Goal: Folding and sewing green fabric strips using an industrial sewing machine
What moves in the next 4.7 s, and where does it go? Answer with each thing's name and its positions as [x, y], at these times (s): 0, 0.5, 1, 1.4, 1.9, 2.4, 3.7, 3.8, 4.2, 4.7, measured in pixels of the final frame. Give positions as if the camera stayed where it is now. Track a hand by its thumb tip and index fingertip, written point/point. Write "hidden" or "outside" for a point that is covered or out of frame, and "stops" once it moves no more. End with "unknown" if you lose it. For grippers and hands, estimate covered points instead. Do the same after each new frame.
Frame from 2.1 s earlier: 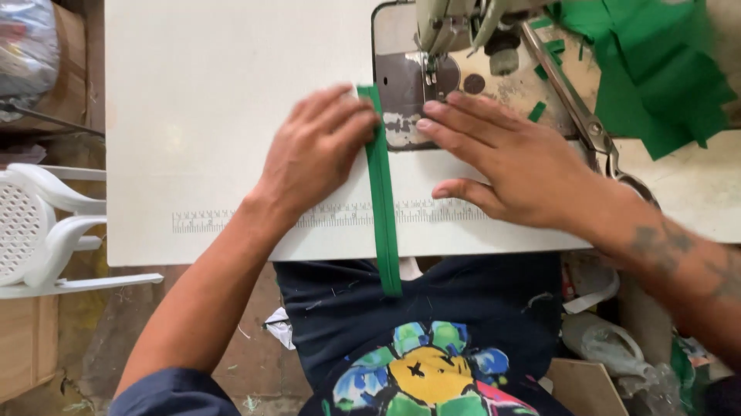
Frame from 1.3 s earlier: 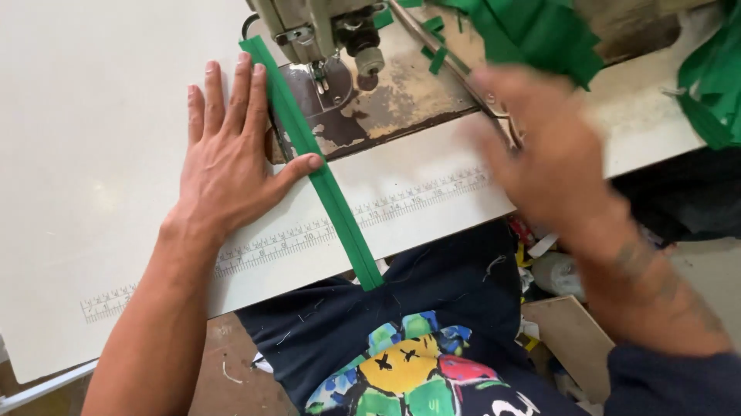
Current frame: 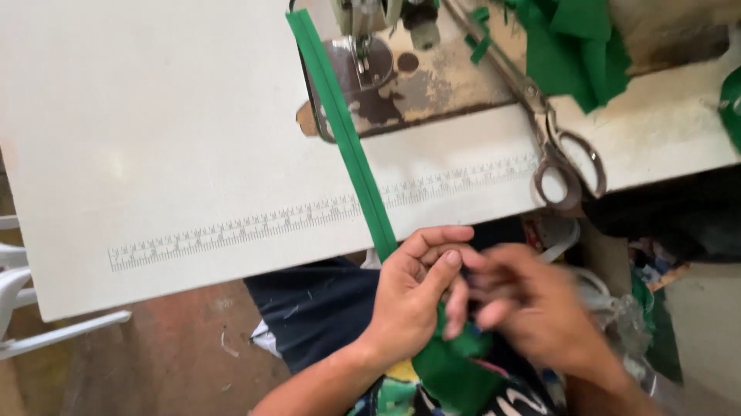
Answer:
green fabric strip: [454, 364] [404, 363] [396, 263] [378, 216] [389, 220] [410, 247] [392, 177] [398, 209] [401, 237] [388, 202]
left hand: [456, 253]/[467, 236] [433, 407]/[409, 299] [370, 255]/[372, 262] [383, 241]/[354, 173] [401, 209]/[377, 208] [401, 237]/[377, 185] [392, 212]/[361, 138] [409, 228]/[392, 149] [406, 222]/[414, 197] [298, 41]/[310, 73]
right hand: [484, 321]/[477, 265] [402, 354]/[395, 358] [403, 324]/[396, 190] [401, 205]/[405, 194] [415, 189]/[422, 168] [417, 211]/[413, 188] [420, 192]/[430, 162] [423, 192]/[430, 164] [423, 190]/[430, 168] [380, 222]/[370, 199]

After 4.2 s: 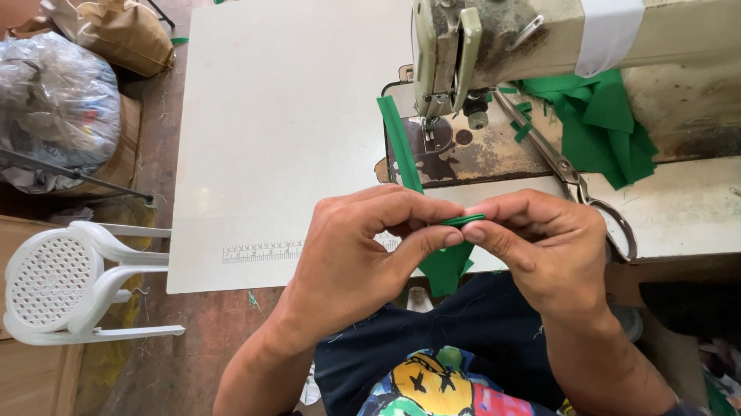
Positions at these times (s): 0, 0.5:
green fabric strip: [449, 252] [444, 220]
left hand: [455, 231]/[462, 215] [421, 127]/[421, 139]
right hand: [468, 227]/[474, 212] [434, 244]/[428, 229]

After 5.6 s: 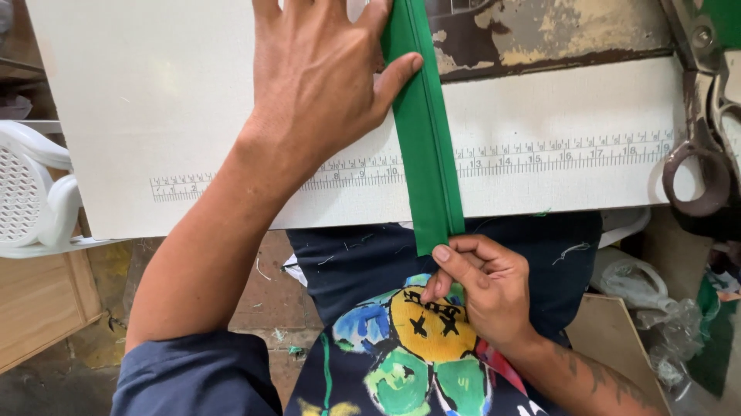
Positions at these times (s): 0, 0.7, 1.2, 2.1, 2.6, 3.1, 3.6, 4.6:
green zipper: [440, 116] [445, 110] [463, 122] [462, 113] [465, 108] [477, 90] stops
green fabric strip: [419, 139] [430, 142] [443, 173] [444, 160] [443, 137] [453, 117] [455, 109] [452, 120]
left hand: [422, 54]/outside [440, 77]/outside [461, 153]/[439, 68] [445, 74]/outside [435, 24]/outside outside outside [471, 98]/[470, 18]
right hand: [438, 254]/[438, 257] [423, 225]/[413, 154] [446, 204]/[442, 116] [441, 205]/[435, 115] [446, 158]/[445, 69] [459, 129]/[457, 37] [460, 123]/[457, 33] unknown

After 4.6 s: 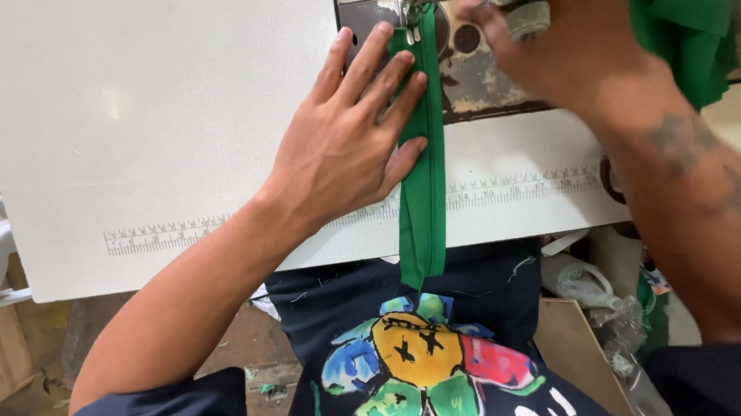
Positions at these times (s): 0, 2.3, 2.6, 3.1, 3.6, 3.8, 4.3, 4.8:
small green fabric scrap: hidden hidden [467, 3] [466, 37] [551, 86] stops

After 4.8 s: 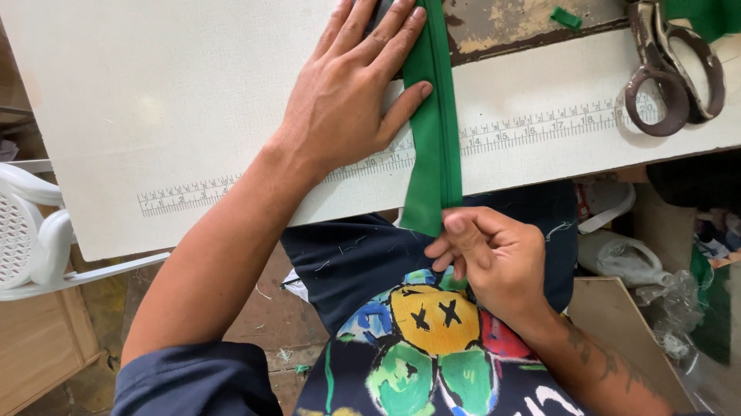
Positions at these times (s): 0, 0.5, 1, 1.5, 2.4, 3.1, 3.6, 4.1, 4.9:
green zipper: [446, 76] [443, 79] [447, 78] [442, 70] [441, 73] [436, 60] [425, 34] outside [430, 3]
green fabric strip: [426, 116] [427, 110] [433, 113] [430, 106] [427, 106] [422, 105] [417, 83] [406, 35] [410, 31]
left hand: [430, 85]/[423, 10] [418, 70]/[413, 3] [438, 134]/[432, 72] [439, 130]/[431, 71] [447, 144]/[437, 82] [425, 86]/[410, 20] [417, 80]/[399, 4] [408, 26]/outside [418, 136]/[411, 140]
right hand: [448, 221]/[437, 222] [431, 227]/[445, 244] [436, 227]/[441, 250] [430, 232]/[440, 249] [453, 173]/[468, 133] [432, 161]/[423, 84] [430, 154]/[419, 78] [430, 99]/[409, 29] [467, 119]/[470, 85]

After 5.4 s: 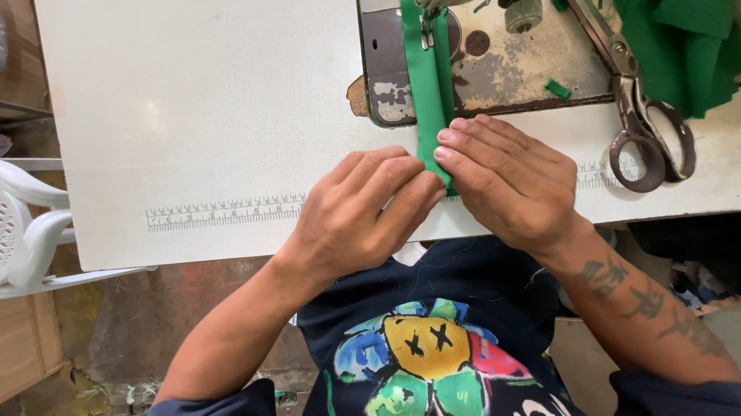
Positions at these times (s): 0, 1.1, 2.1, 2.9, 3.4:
green zipper: [445, 64] [446, 79] [445, 79] [446, 80] [444, 55]
green fabric strip: [425, 83] [427, 91] [426, 88] [426, 88] [424, 66]
left hand: [441, 184]/[429, 175] [418, 139]/[427, 110] [434, 161]/[430, 122] [436, 176]/[430, 123] [436, 153]/[429, 92]
right hand: [447, 162]/[437, 152] [433, 190]/[429, 182] [425, 193]/[427, 189] [428, 187]/[427, 137] [441, 159]/[434, 119]

